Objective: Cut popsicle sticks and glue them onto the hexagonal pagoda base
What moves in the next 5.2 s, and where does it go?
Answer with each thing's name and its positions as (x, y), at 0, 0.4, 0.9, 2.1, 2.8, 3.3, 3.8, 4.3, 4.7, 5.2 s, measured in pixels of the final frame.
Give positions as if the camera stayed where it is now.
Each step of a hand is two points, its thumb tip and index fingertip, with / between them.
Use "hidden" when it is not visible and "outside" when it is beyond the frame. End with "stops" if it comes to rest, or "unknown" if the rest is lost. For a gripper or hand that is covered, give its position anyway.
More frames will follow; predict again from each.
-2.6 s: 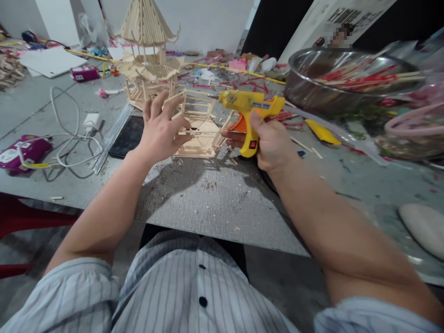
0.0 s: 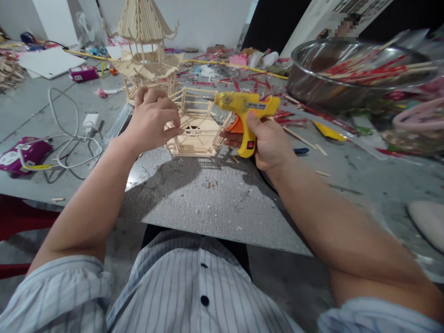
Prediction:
yellow hot glue gun: (247, 106) (247, 106) (247, 106) (263, 94) (280, 94) (278, 93) (276, 97) stops
left hand: (182, 131)/(178, 131) (183, 127)/(179, 130) (183, 126)/(180, 130) (166, 110)/(166, 111) (189, 136)/(194, 126) (204, 132)/(199, 130) (204, 125)/(196, 138) (204, 123)/(198, 136) (202, 124)/(197, 137) (200, 125)/(199, 132)
right hand: (245, 108)/(237, 119) (246, 108)/(236, 118) (246, 108)/(237, 118) (263, 93)/(247, 108) (272, 103)/(283, 130) (266, 106)/(272, 127) (268, 107)/(278, 136) (266, 109)/(271, 134) (265, 107)/(272, 133) (267, 111)/(280, 133)

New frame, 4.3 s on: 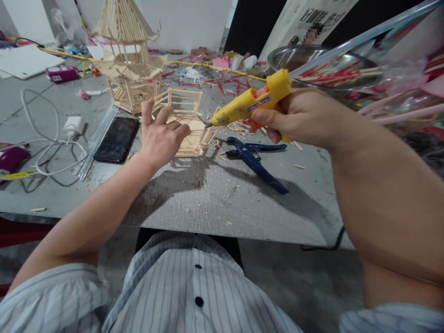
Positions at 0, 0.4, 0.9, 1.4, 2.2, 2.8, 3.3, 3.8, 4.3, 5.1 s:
yellow hot glue gun: (254, 100) (253, 100) (253, 100) (252, 101) (250, 101) (250, 101) (249, 98) (241, 98) (249, 99) (255, 103)
left hand: (190, 125)/(185, 138) (189, 126)/(185, 139) (187, 127)/(186, 133) (188, 124)/(183, 137) (189, 124)/(183, 135) (190, 124)/(184, 137) (190, 125)/(185, 137) (189, 125)/(185, 136) (190, 125)/(185, 137) (197, 133)/(190, 134)
right hand: (246, 110)/(252, 134) (244, 109)/(253, 133) (246, 113)/(260, 132) (245, 113)/(255, 132) (247, 114)/(261, 130) (247, 115)/(268, 127) (244, 114)/(266, 122) (228, 112)/(257, 120) (236, 113)/(264, 124) (248, 122)/(263, 127)

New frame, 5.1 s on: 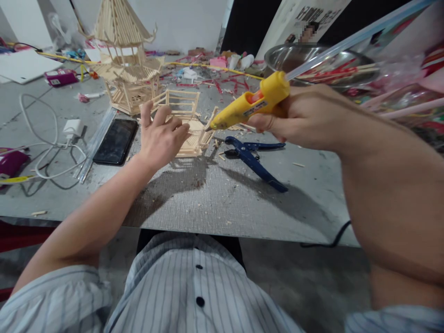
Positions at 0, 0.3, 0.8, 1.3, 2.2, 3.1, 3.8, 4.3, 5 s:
yellow hot glue gun: (252, 103) (253, 96) (226, 94) (219, 90) (218, 96) (191, 106) (189, 107) (190, 104) (224, 85)
left hand: (195, 134)/(188, 135) (162, 120)/(163, 110) (174, 146)/(181, 155) (161, 132)/(152, 124) (166, 135)/(164, 135) (162, 140)/(158, 132) (162, 146)/(160, 128) (162, 145)/(159, 127) (156, 136)/(155, 123)
right hand: (245, 122)/(261, 126) (238, 113)/(259, 129) (224, 108)/(239, 125) (219, 106)/(228, 120) (216, 108)/(226, 124) (186, 121)/(204, 128) (185, 120)/(210, 128) (186, 115)/(208, 128) (216, 94)/(217, 103)

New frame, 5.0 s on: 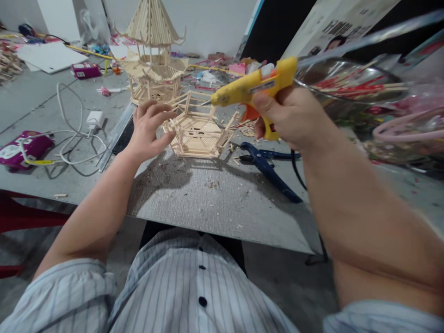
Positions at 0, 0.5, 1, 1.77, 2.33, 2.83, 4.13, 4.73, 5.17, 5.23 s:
yellow hot glue gun: (257, 88) (335, 106) (323, 131) (320, 143) (310, 153) (316, 153) stops
hexagonal wooden pagoda base: (198, 129) (197, 127) (197, 127) (197, 127) (197, 127) (191, 122) (197, 124) (206, 129) stops
left hand: (178, 132)/(177, 119) (186, 136)/(170, 146) (212, 177)/(209, 176) (207, 174)/(204, 172) (205, 173)/(200, 171) (196, 163)/(187, 163) (181, 142)/(166, 156) (173, 138)/(163, 151) (173, 140)/(159, 151) (172, 139)/(159, 150)
right hand: (245, 96)/(244, 105) (347, 109)/(317, 114) (311, 139)/(309, 135) (317, 146)/(309, 147) (309, 153)/(335, 159) (230, 137)/(225, 128) (217, 154)/(216, 150) (207, 163)/(212, 162) stops

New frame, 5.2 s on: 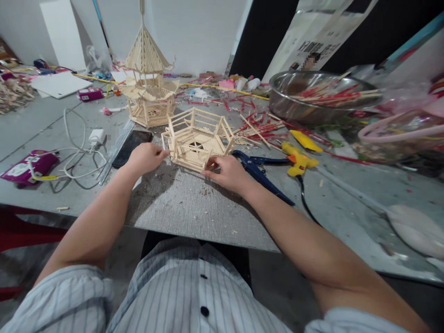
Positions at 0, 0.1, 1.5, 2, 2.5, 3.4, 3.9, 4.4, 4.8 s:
long thin wooden stick: hidden hidden hidden hidden hidden (254, 97) (301, 77) (222, 129) (206, 139)
left hand: (168, 152)/(155, 163) (168, 152)/(155, 162) (168, 137)/(157, 151) (167, 139)/(166, 144) (164, 139)/(163, 144) (162, 141)/(165, 143) (164, 142)/(168, 141) (206, 177)/(207, 166) (195, 166)/(187, 170)
right hand: (201, 173)/(206, 171) (201, 174)/(206, 171) (276, 131)/(271, 132) (258, 131)/(262, 130) (254, 135)/(263, 136) (268, 114)/(265, 115) (275, 126)/(268, 130) (224, 157)/(219, 161) (213, 163)/(210, 168)

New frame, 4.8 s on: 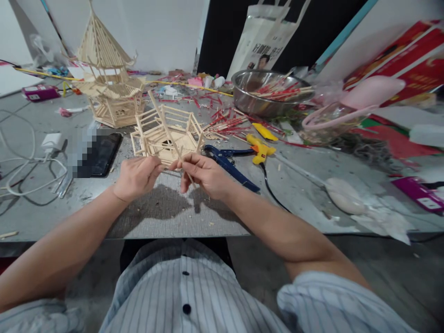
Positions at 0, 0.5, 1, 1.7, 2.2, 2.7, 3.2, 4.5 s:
long thin wooden stick: (171, 139) (242, 100) (191, 149) (191, 149) (191, 147) (188, 145) (184, 145) (182, 142)
left hand: (164, 167)/(158, 172) (136, 142)/(135, 145) (133, 145)/(139, 137) (138, 150)/(147, 139) (138, 150)/(147, 138) (138, 149)/(147, 138) (138, 150)/(148, 140) (136, 150)/(143, 137)
right hand: (180, 162)/(179, 167) (251, 118)/(247, 117) (199, 152)/(195, 149) (199, 152)/(194, 150) (199, 152)/(193, 149) (197, 154)/(186, 147) (193, 153)/(181, 146) (188, 148)/(184, 147)

